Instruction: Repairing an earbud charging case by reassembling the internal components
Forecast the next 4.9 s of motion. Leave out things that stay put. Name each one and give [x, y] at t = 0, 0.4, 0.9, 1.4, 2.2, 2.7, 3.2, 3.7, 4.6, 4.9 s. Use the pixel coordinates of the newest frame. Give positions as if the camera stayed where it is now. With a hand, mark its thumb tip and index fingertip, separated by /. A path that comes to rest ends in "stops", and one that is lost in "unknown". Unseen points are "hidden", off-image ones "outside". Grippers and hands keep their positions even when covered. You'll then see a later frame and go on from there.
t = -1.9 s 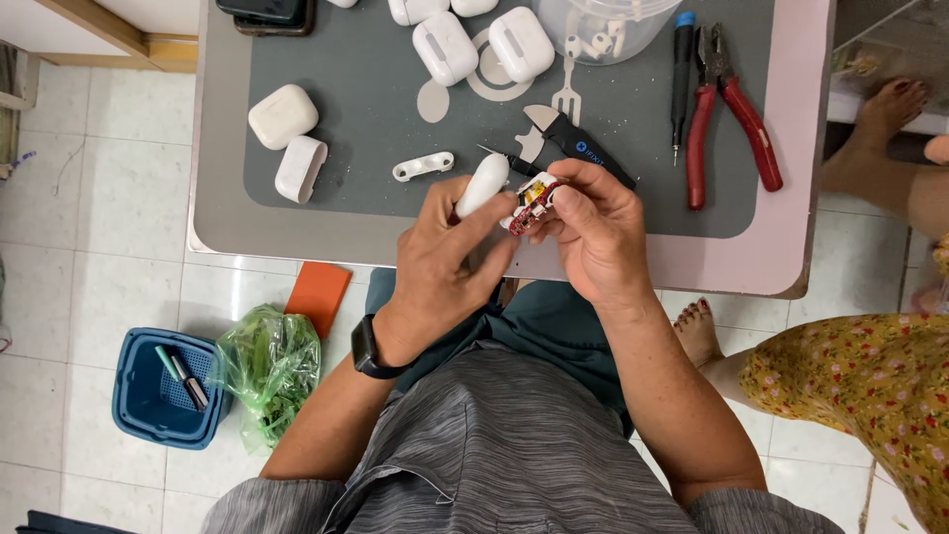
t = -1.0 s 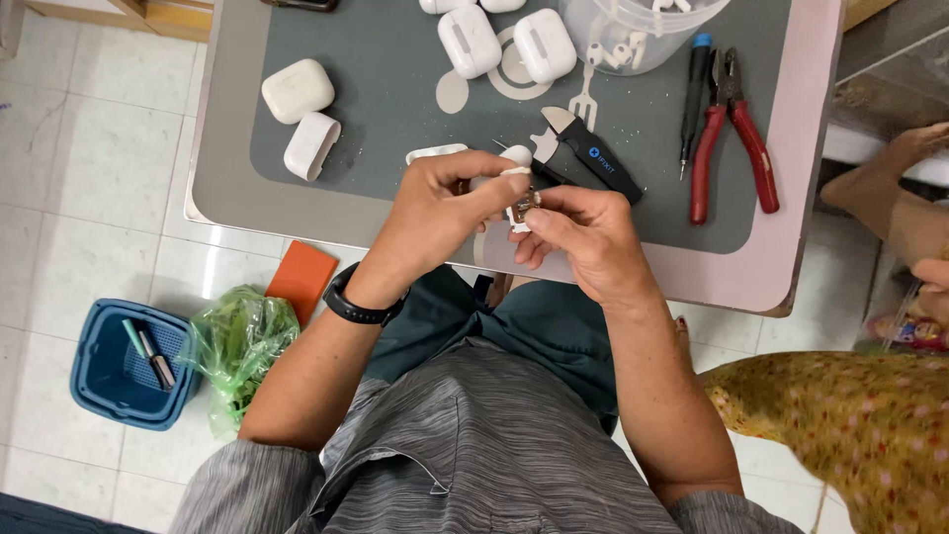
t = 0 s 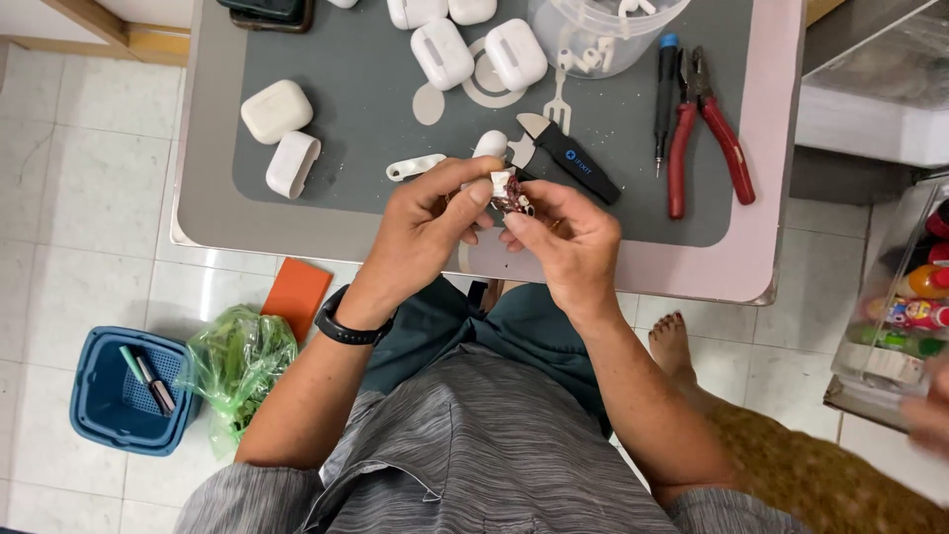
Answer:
white charging case lid: [488, 148] [454, 139] [469, 156] [354, 162] [384, 162] stops
internal frame with red circuit board and battery: [510, 194] [528, 173] [539, 180] [546, 183] [548, 188] [530, 193] [525, 194] [525, 198] [514, 191] [518, 189]
white hollow charging case shell: [292, 163] [292, 163] [292, 163] [292, 163] [346, 169] [379, 172] [404, 157] [409, 156] [432, 167] [438, 167]
left hand: [483, 188]/[497, 160] [453, 174]/[456, 141] [475, 189]/[462, 136] [383, 186]/[360, 168] [347, 203]/[324, 167] [370, 186]/[364, 157] [369, 167]/[392, 151] [374, 167]/[397, 152] [395, 177]/[403, 157] [411, 189]/[408, 159]
right hand: [509, 216]/[521, 186] [544, 190]/[523, 179] [550, 192]/[531, 188] [558, 196]/[537, 191] [559, 204]/[537, 188] [541, 208]/[527, 195] [538, 213]/[529, 184] [538, 217]/[529, 184] [527, 212]/[520, 179] [520, 212]/[526, 170]

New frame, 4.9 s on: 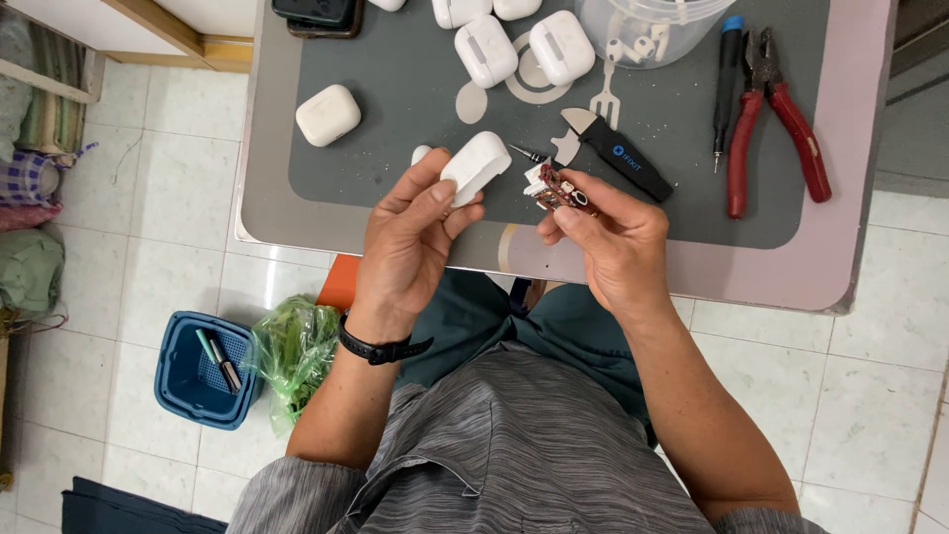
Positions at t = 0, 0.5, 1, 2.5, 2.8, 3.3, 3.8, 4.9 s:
internal frame with red circuit board and battery: [556, 188] [550, 189] [548, 189] [535, 188] [536, 196] [537, 201] [536, 203] [527, 218]
white hollow charging case shell: [474, 168] [484, 182] [502, 184] [510, 200] [508, 199] [514, 194] [514, 194] [516, 203]
left hand: [447, 190]/[445, 160] [477, 208]/[473, 167] [496, 213]/[492, 166] [523, 210]/[510, 186] [530, 211]/[511, 178] [521, 212]/[503, 161] [519, 217]/[504, 156] [534, 247]/[515, 161]
right hand: [557, 212]/[565, 169] [549, 213]/[567, 173] [551, 213]/[567, 176] [550, 207]/[555, 195] [542, 216]/[562, 173] [540, 218]/[552, 176] [537, 206]/[548, 170] [537, 218]/[545, 174]

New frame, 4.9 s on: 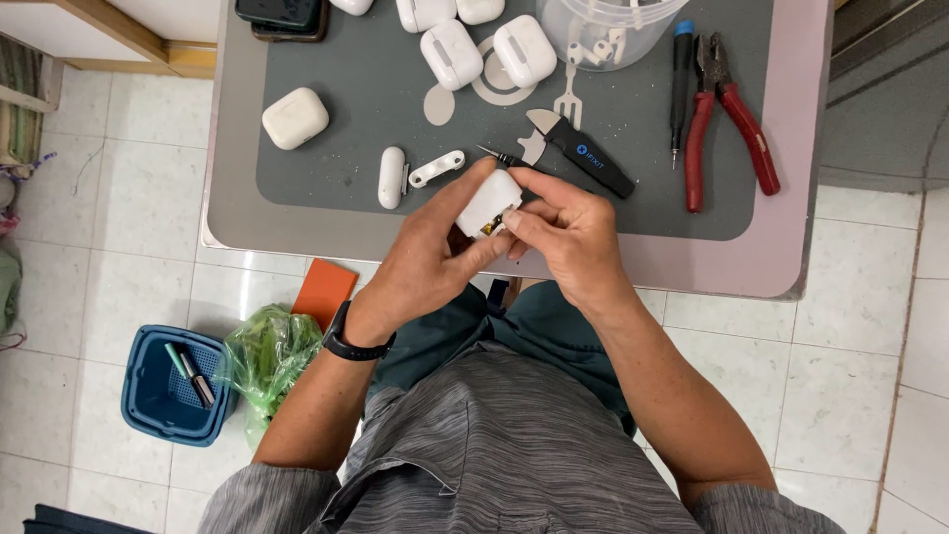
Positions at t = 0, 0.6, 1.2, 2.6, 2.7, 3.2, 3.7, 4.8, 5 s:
internal frame with red circuit board and battery: [498, 217] [494, 208] [484, 222] [487, 214] [487, 216] [483, 218] [473, 208] [495, 198] [497, 197]
white hollow charging case shell: [488, 202] [481, 197] [477, 208] [481, 197] [484, 198] [478, 202] [467, 192] [477, 184] [480, 181]
left hand: [505, 244]/[484, 160] [494, 226]/[477, 157] [492, 246]/[486, 176] [490, 229]/[476, 161] [501, 242]/[478, 165] [505, 258]/[491, 177] [476, 225]/[475, 168] [498, 226]/[456, 151] [473, 204]/[456, 152]
right hand: [509, 216]/[516, 173] [511, 217]/[514, 172] [496, 239]/[500, 198] [516, 211]/[506, 194] [513, 213]/[504, 198] [505, 216]/[496, 201] [504, 207]/[489, 193] [502, 198]/[511, 170] [506, 192]/[516, 163]

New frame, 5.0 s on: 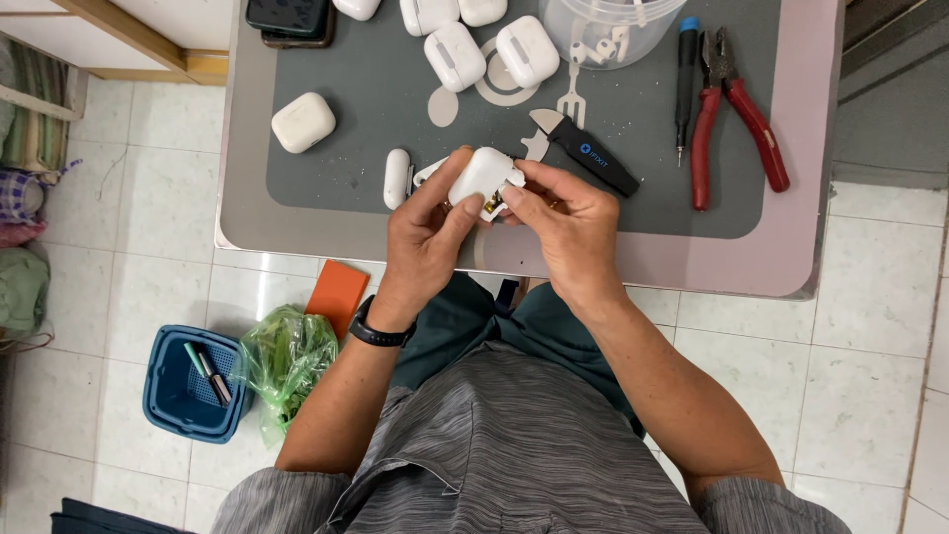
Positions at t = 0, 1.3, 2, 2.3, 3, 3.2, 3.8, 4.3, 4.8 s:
internal frame with red circuit board and battery: [498, 196] [503, 193] [501, 181] [477, 173] [492, 167] [497, 185] [496, 205] stops
white hollow charging case shell: [480, 179] [486, 182] [487, 175] [477, 177] [493, 186] [500, 205] [498, 225] [504, 225] [501, 212]
left hand: [473, 202]/[456, 151] [480, 205]/[467, 150] [499, 201]/[469, 145] [442, 148]/[480, 201] [504, 223]/[471, 142] [509, 235]/[491, 169] [501, 254]/[493, 213] [505, 247]/[501, 214] [498, 231]/[499, 205]
right hand: [507, 191]/[517, 162] [509, 188]/[524, 165] [510, 181]/[511, 180] [493, 201]/[515, 140] [513, 193]/[519, 150] [509, 233]/[517, 165] [506, 250]/[511, 206] [507, 246]/[511, 211] [514, 237]/[512, 185]

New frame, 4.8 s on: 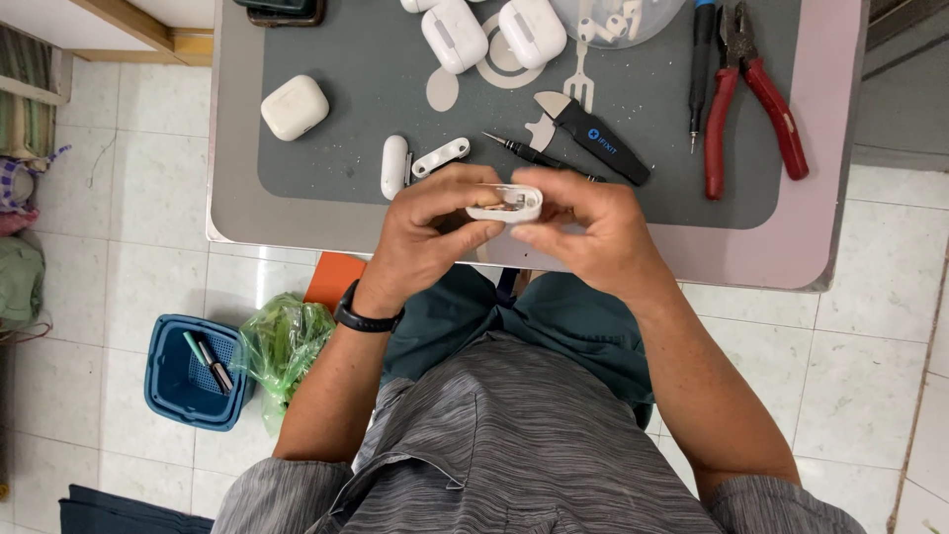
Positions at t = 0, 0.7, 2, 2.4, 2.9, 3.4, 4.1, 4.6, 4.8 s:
internal frame with red circuit board and battery: [506, 200] [516, 185] [518, 188] [515, 183] [503, 176] [511, 184] [465, 198] [433, 209] [406, 196]
white hollow charging case shell: [504, 205] [512, 179] [515, 186] [513, 183] [499, 175] [499, 179] [483, 193] [430, 205] [404, 194]
left hand: [501, 225]/[503, 198] [504, 215]/[508, 201] [507, 202]/[500, 173] [506, 194]/[503, 166] [498, 192]/[484, 156] [487, 187]/[485, 149] [484, 201]/[482, 154] [414, 173]/[433, 145] [383, 161]/[405, 124]
right hand: [518, 231]/[516, 176] [525, 214]/[540, 144] [526, 205]/[535, 149] [520, 201]/[531, 143] [518, 205]/[537, 143] [502, 199]/[512, 161] [498, 201]/[494, 202] [645, 129]/[644, 114] [577, 171]/[578, 140]

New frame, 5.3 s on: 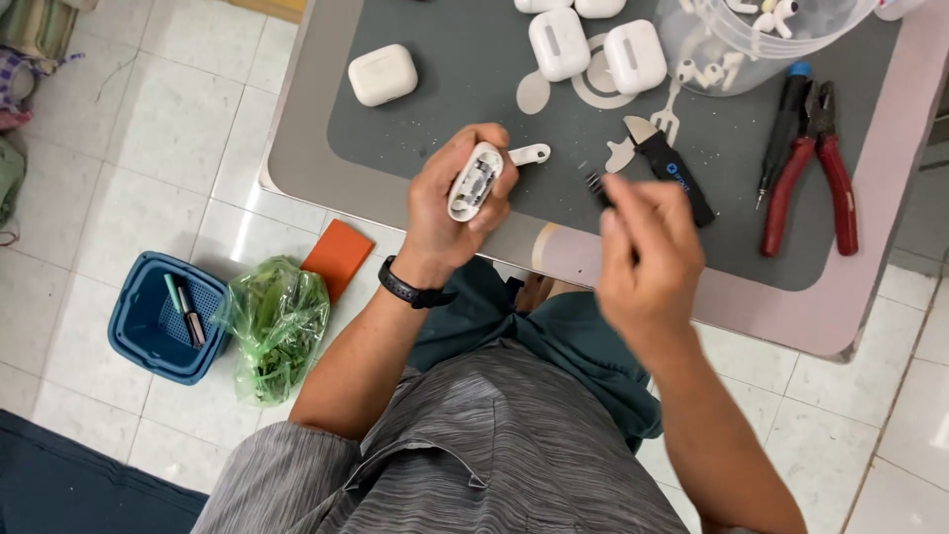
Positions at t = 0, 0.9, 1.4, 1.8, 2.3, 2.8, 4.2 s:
internal frame with red circuit board and battery: [476, 182] [493, 187] [514, 193] [522, 191] [544, 180] [535, 188] [604, 184]
white hollow charging case shell: [474, 182] [490, 186] [504, 186] [512, 181] [521, 174] [530, 189] [581, 196]
black precision screwdriver: [601, 193] [521, 245] [521, 251] [524, 248] [559, 250] [621, 193] hidden
left hand: [466, 141]/[501, 133] [475, 141]/[505, 135] [512, 158]/[517, 151] [521, 148]/[519, 145] [559, 169]/[533, 137] [543, 147]/[550, 149] [580, 202]/[588, 163]
right hand: [614, 212]/[607, 177] [521, 253]/[522, 237] [509, 253]/[497, 253] [511, 250]/[505, 241] [542, 244]/[541, 253] [620, 199]/[633, 170] [624, 195]/[629, 179]

